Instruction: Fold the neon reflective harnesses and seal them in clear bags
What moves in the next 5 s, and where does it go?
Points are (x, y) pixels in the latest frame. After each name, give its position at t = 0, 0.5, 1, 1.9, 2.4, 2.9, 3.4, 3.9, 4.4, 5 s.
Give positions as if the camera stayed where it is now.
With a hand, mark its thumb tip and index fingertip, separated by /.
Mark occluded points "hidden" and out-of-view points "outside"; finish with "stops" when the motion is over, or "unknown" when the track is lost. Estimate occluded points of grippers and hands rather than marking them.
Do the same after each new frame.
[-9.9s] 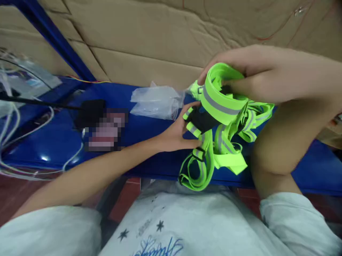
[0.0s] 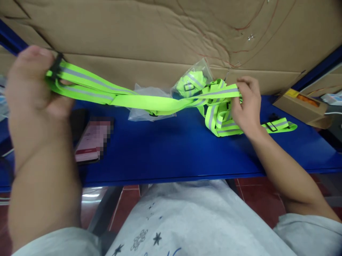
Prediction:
neon reflective harness with black buckle: (184, 105) (190, 114) (187, 116) (185, 115) (185, 113) (186, 118) (195, 124) (192, 121) (193, 119) (202, 120)
left hand: (51, 57)/(46, 52) (84, 72)/(56, 44) (46, 50)/(63, 52) (37, 54)/(55, 57) (7, 48)/(53, 58) unknown

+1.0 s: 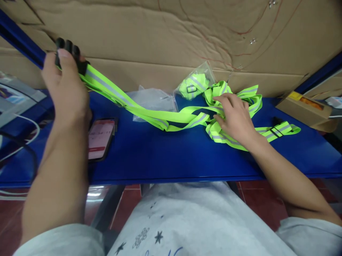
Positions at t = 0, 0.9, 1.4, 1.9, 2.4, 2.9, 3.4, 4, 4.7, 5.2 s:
neon reflective harness with black buckle: (190, 117) (188, 117) (188, 114) (188, 120) (197, 125) (194, 122) (195, 121) (204, 121) (197, 120) (199, 120)
left hand: (59, 55)/(74, 56) (50, 58)/(67, 61) (24, 53)/(65, 62) unknown
right hand: (217, 115)/(212, 100) (204, 125)/(204, 125) (210, 125)/(202, 110) (209, 124)/(206, 117) (205, 125)/(199, 124) (212, 123)/(200, 125) (221, 116)/(207, 115) (237, 111)/(227, 115) (203, 130)/(206, 126) (221, 117)/(221, 118)

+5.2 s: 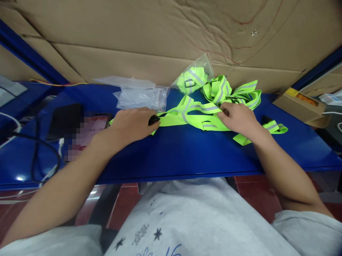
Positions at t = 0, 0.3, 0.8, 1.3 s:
right hand: (220, 113)/(220, 114) (218, 116)/(205, 102) (213, 119)/(209, 104) (211, 113)/(209, 109)

